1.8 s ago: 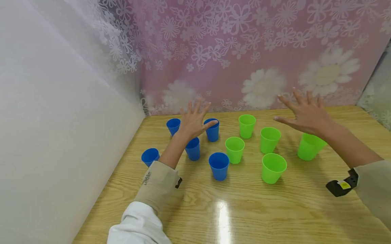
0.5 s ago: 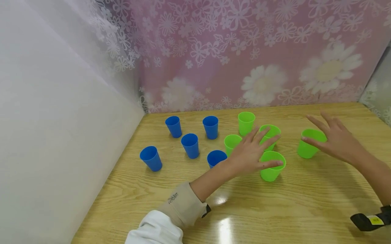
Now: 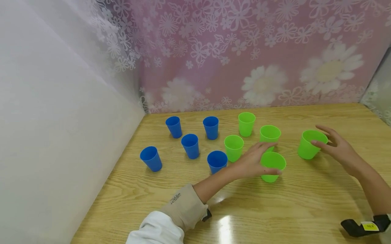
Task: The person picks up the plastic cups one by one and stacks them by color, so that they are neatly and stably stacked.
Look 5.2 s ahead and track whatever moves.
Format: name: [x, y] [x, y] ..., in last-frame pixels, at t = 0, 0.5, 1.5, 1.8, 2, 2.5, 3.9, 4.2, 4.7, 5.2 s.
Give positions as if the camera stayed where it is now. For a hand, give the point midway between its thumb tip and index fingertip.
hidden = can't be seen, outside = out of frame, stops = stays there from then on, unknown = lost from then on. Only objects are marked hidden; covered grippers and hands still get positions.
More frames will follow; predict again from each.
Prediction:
green plastic cup: [272, 166] [272, 166] [280, 164] [287, 154] [291, 147] [299, 136] [320, 124] [322, 128] [318, 136] [316, 139]
left hand: [283, 157] [280, 160] [286, 156] [293, 147] [298, 140] [306, 128] [327, 114] [328, 119] [324, 128] [320, 132]

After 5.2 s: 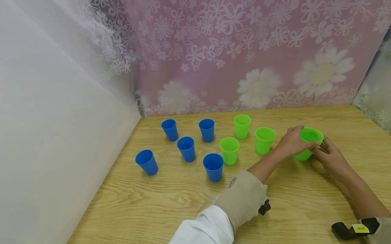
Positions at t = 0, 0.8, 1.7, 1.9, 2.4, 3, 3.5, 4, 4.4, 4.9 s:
green plastic cup: [265, 140] [265, 140] [265, 140] [265, 140] [265, 139] [270, 136] [279, 131] [291, 123] [302, 116] [315, 116]
left hand: [314, 133] [288, 123] [271, 131] [270, 133] [269, 134] [274, 130] [284, 123] [296, 115] [307, 108] [320, 107]

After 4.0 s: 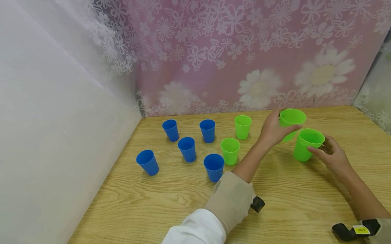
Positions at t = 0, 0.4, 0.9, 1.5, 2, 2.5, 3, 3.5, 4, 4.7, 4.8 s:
green plastic cup: [291, 123] [302, 117] [316, 117] [315, 126] [312, 133] [311, 137] stops
left hand: [297, 116] [308, 108] [320, 108] [320, 117] [316, 126] [316, 131] [314, 127] [297, 115] [258, 125] [238, 142] [237, 143]

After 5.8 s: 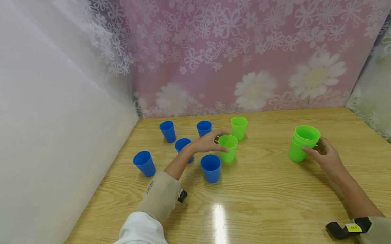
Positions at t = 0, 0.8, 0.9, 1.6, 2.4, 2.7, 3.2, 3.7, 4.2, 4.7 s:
green plastic cup: [227, 148] [238, 135] [241, 133] [259, 126] [281, 121] [285, 117] [299, 112] [315, 112] [315, 121] [311, 129]
left hand: [233, 141] [244, 127] [247, 125] [265, 117] [285, 113] [289, 108] [303, 103] [319, 104] [320, 112] [317, 122]

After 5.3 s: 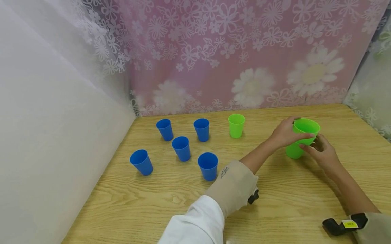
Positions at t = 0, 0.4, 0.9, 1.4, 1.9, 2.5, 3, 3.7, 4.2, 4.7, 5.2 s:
green plastic cup: [236, 125] [236, 125] [236, 125] [236, 125] [236, 125] [236, 125] [236, 125] [236, 125] [237, 123] [238, 120] [244, 114]
left hand: [310, 125] [304, 121] [279, 101] [247, 98] [237, 110] [239, 116] [238, 117] [239, 119] [240, 120] [239, 116] [244, 109]

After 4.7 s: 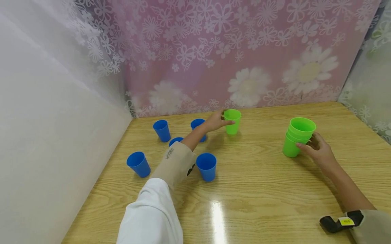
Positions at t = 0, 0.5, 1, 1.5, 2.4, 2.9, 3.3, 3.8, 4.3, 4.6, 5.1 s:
green plastic cup: [232, 121] [237, 115] [243, 108] [259, 103] [288, 103] [302, 103] [309, 109] [306, 117] [305, 122] stops
left hand: [235, 116] [240, 109] [246, 101] [262, 95] [291, 96] [304, 96] [311, 100] [310, 110] [309, 118] [307, 122] [303, 119]

